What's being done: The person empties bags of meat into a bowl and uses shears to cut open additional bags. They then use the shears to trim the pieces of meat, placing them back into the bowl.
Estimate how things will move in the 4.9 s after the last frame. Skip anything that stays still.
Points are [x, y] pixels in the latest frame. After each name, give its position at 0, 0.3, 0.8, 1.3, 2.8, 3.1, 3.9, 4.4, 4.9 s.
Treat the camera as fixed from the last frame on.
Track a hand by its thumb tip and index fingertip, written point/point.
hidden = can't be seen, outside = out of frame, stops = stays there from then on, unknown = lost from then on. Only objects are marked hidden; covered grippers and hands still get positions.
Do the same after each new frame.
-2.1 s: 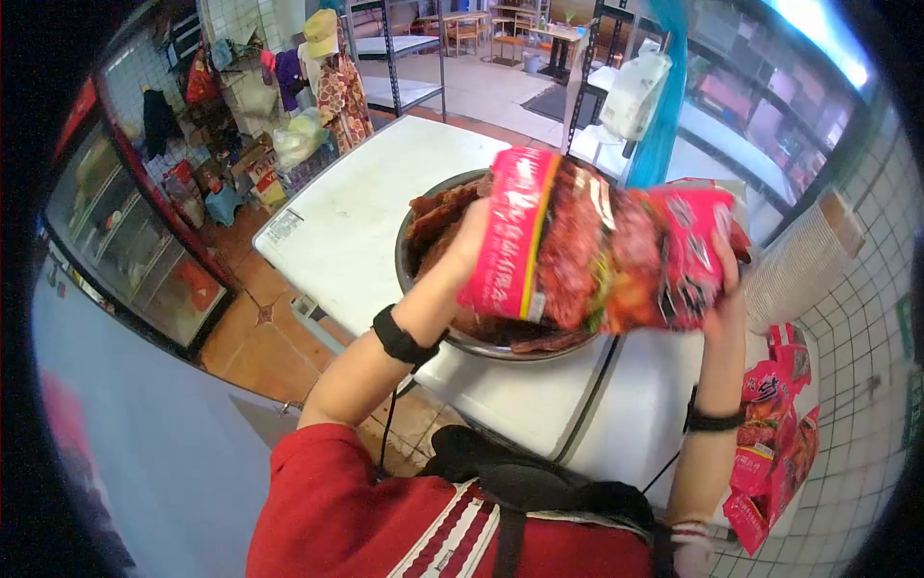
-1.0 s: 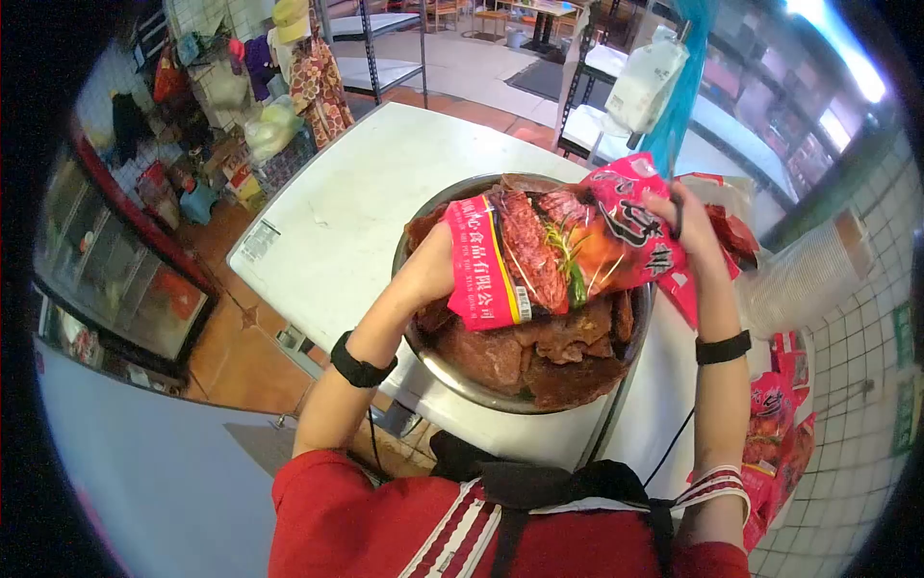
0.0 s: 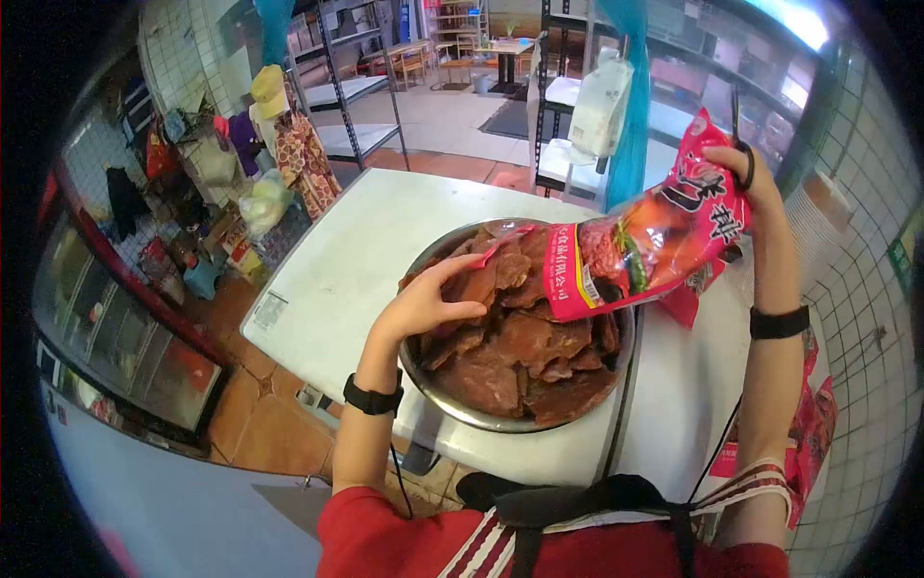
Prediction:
pink meat bag with food picture: [650, 238] [702, 247] [831, 260] [815, 430] [803, 443] stops
black-handled shears: [739, 142] [800, 155] [908, 329] [816, 447] [607, 250] [575, 262] [545, 238] [551, 231] [535, 217]
broad brown meat slice: hidden hidden hidden hidden hidden hidden [476, 349] [455, 353] [417, 353]
left hand: [485, 313]/[482, 259] [516, 287]/[513, 226] [579, 284]/[595, 234] [581, 308]/[606, 248] [521, 271]/[521, 266] [496, 317]/[496, 312] [453, 381]/[452, 364] [438, 358]/[425, 325] [400, 344]/[391, 317]
right hand: [708, 149]/[703, 150] [778, 159]/[763, 153] [914, 311]/[908, 286] [823, 436]/[815, 439] [587, 275]/[608, 252] [568, 287]/[591, 258] [534, 273]/[569, 238] [539, 267]/[560, 238] [536, 242]/[550, 226]

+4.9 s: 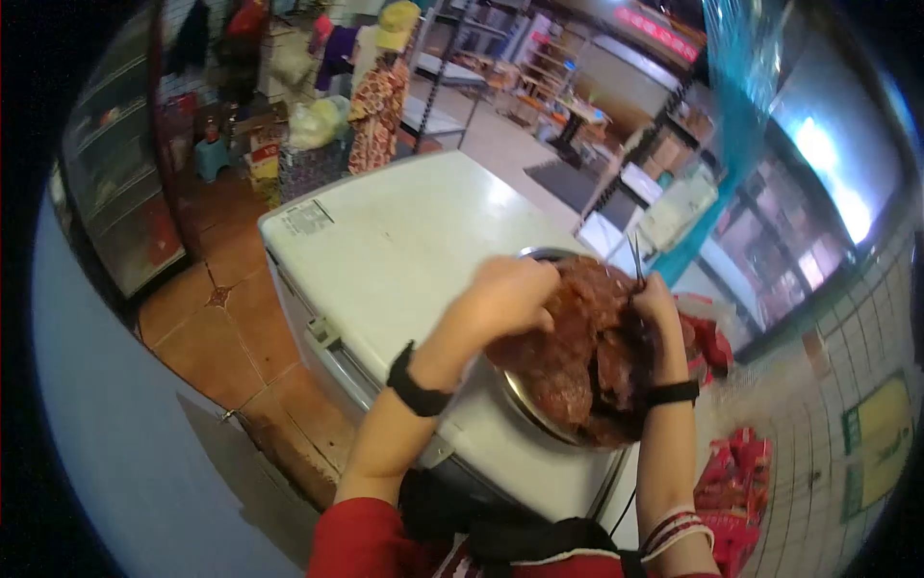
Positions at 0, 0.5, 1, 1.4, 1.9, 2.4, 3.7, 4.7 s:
pink meat bag with clear window: [686, 375] [686, 375] [686, 375] [686, 375] [686, 375] [686, 375] [654, 441] [644, 465]
black-handled shears: [638, 275] [619, 288] [617, 273] [739, 335] [644, 442] [668, 438] [655, 494] [636, 547]
broad brown meat slice: [537, 340] [562, 348] [592, 392] [583, 387] stops
oval brown meat slice: hidden [674, 330] [673, 332] [699, 326] [631, 421] stops
left hand: [541, 323]/[538, 294] [564, 335]/[563, 308] [604, 384]/[605, 357] [579, 377]/[588, 346] [577, 378]/[607, 329] [560, 378]/[580, 297] [649, 484]/[640, 481] [620, 518]/[619, 532]
right hand: [632, 294]/[644, 287] [623, 301]/[621, 286] [621, 292]/[623, 286] [734, 352]/[740, 333] [658, 441]/[654, 431] [674, 432]/[673, 420] [651, 485]/[655, 486] [638, 558]/[627, 552]

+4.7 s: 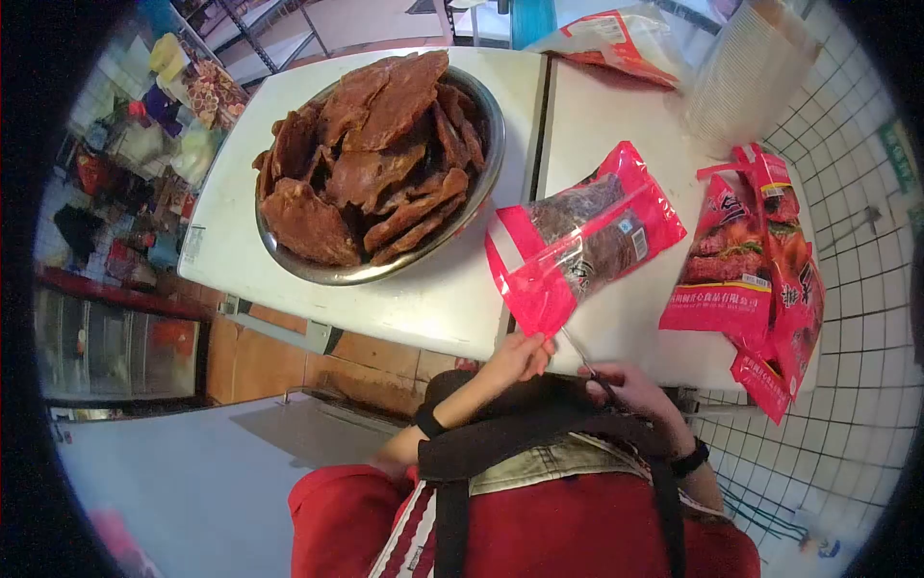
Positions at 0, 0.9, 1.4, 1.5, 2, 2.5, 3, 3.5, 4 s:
pink meat bag with clear window: [582, 238] [583, 242] [583, 238] [583, 238] [580, 237] [588, 245] [577, 238] [540, 225] [588, 233]
black-handled shears: [589, 368] [569, 349] [569, 348] [568, 348] [562, 334] [565, 331] [522, 298] [496, 278] [556, 310]
left hand: [541, 332]/[550, 352] [542, 327]/[546, 345] [542, 323]/[540, 350] [539, 316]/[541, 343] [544, 326]/[545, 346] [563, 357]/[546, 382] [526, 369]/[505, 392] [353, 367]/[359, 397] [520, 381]/[504, 368]
right hand: [588, 388]/[583, 375] [570, 365]/[563, 364] [568, 369]/[561, 363] [569, 366]/[560, 361] [559, 347]/[562, 357] [567, 331]/[564, 340] [527, 295]/[514, 306] [508, 268]/[491, 287] [516, 338]/[536, 309]

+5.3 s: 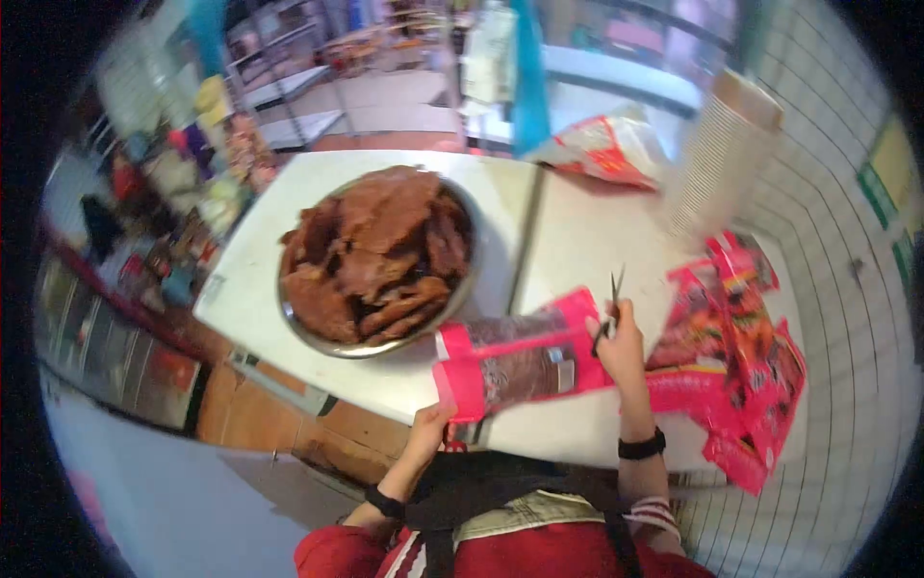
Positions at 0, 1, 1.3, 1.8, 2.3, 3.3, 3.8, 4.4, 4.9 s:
pink meat bag with clear window: [520, 361] [550, 325] [404, 186] [403, 142] [465, 122] [580, 136] [587, 170] [597, 183] [607, 218]
black-handled shears: [611, 311] [686, 419] [508, 79] [434, 10] [519, 20] [687, 146] [681, 198] [690, 214] [710, 274]
small brown meat slice: hidden hidden hidden hidden hidden [283, 221] [306, 144] [330, 191] hidden
left hand: [452, 405]/[460, 417] [404, 358]/[407, 306] [319, 249]/[344, 229] [315, 324]/[313, 275] [347, 265]/[311, 208] [290, 220]/[283, 219] [299, 144]/[299, 143] [329, 180]/[322, 194] [331, 262]/[344, 186]
right hand: [591, 320]/[611, 312] [657, 372]/[700, 326] [479, 103]/[503, 84] [409, 40]/[428, 18] [487, 44]/[514, 36] [661, 121]/[665, 125] [660, 167]/[660, 162] [674, 178]/[666, 173] [696, 236]/[696, 227]

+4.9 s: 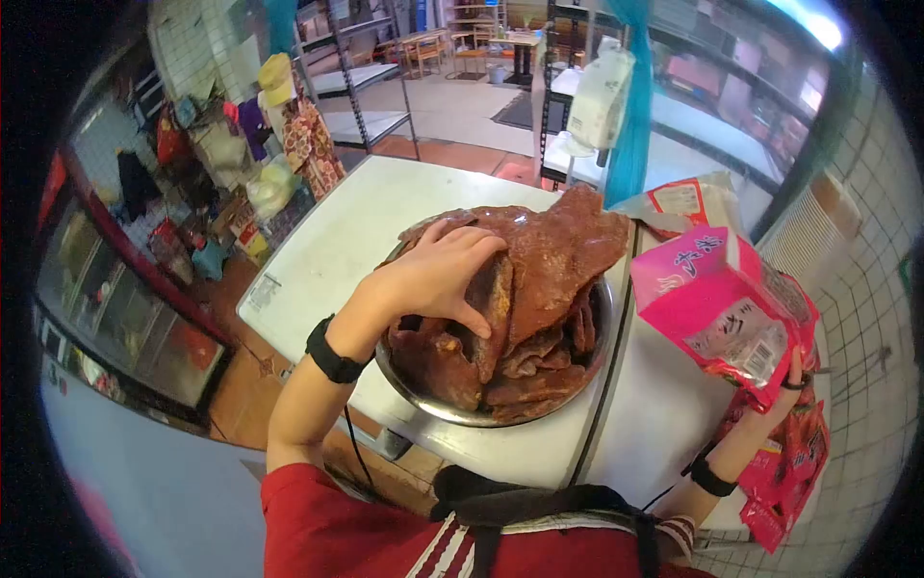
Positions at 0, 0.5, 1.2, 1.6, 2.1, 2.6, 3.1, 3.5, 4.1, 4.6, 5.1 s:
pink meat bag with clear window: [722, 311] [682, 342] [652, 334] stops
black-handled shears: [798, 381] [734, 389] [641, 230] [634, 233] [657, 240] [674, 243] [675, 249] [678, 263] [676, 272] [635, 231] [647, 251]
round brown meat slice: hidden hidden hidden hidden [390, 226] [398, 229] [402, 232] [398, 191] [445, 211] [436, 225] [436, 217]
large brown meat slice: hidden hidden [569, 240] [569, 240] [569, 240] [569, 240] [569, 240] [569, 240] [569, 240] [569, 240] [576, 280]
left hand: [482, 334]/[503, 244] [550, 314]/[555, 236] [499, 235]/[477, 206] [489, 235]/[471, 219] [383, 204]/[368, 195] [398, 237]/[379, 216] [389, 229]/[384, 226] [379, 186]/[375, 181] [433, 207]/[432, 200] [454, 205]/[433, 182] [555, 285]/[617, 234]
right hand: [797, 350]/[795, 337] [724, 379]/[740, 385] [608, 231]/[626, 221] [603, 239]/[624, 223] [640, 225]/[650, 232] [655, 239]/[663, 242] [656, 248]/[665, 247] [655, 263]/[669, 260] [652, 270]/[666, 265] [608, 234]/[624, 223] [617, 267]/[632, 240]

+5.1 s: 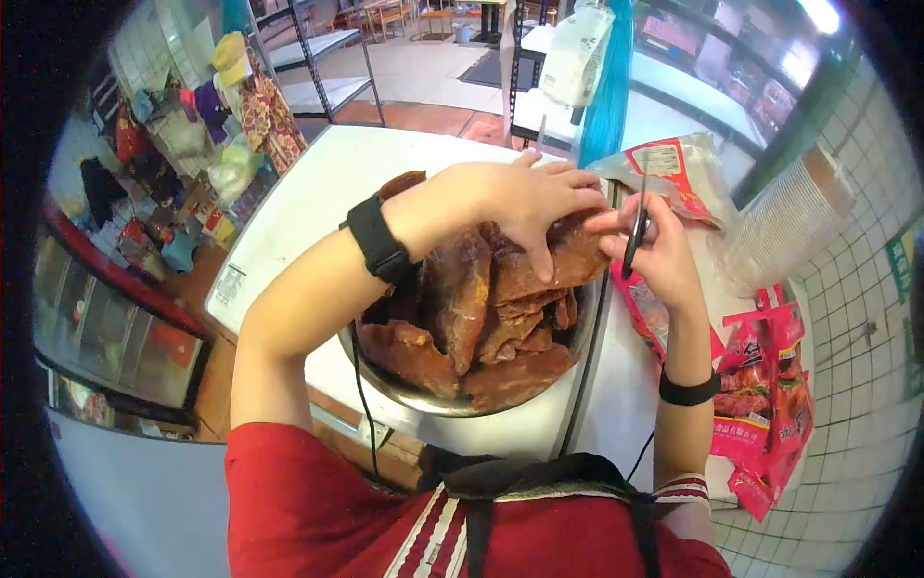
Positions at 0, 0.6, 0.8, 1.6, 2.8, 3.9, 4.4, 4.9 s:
black-handled shears: [638, 228] [640, 209] [625, 210] [643, 246] [635, 233] [633, 199] [617, 212] [584, 226]
large brown meat slice: [556, 257] [570, 209] [565, 205] [268, 233] [359, 274] stops
thin brown meat slice: hidden hidden hidden hidden hidden [595, 214] [598, 245] [583, 259]
left hand: [533, 265]/[602, 206] [556, 239]/[563, 208] [551, 225]/[551, 206] [244, 231]/[230, 222] [363, 324]/[347, 299] [569, 267]/[588, 189] [553, 328]/[568, 267] [519, 401]/[526, 368]
right hand: [604, 246]/[620, 215] [622, 208]/[634, 206] [601, 218]/[616, 212] [621, 237]/[628, 233] [620, 225]/[630, 223] [615, 212]/[639, 189] [611, 245]/[633, 222] [590, 249]/[596, 236]

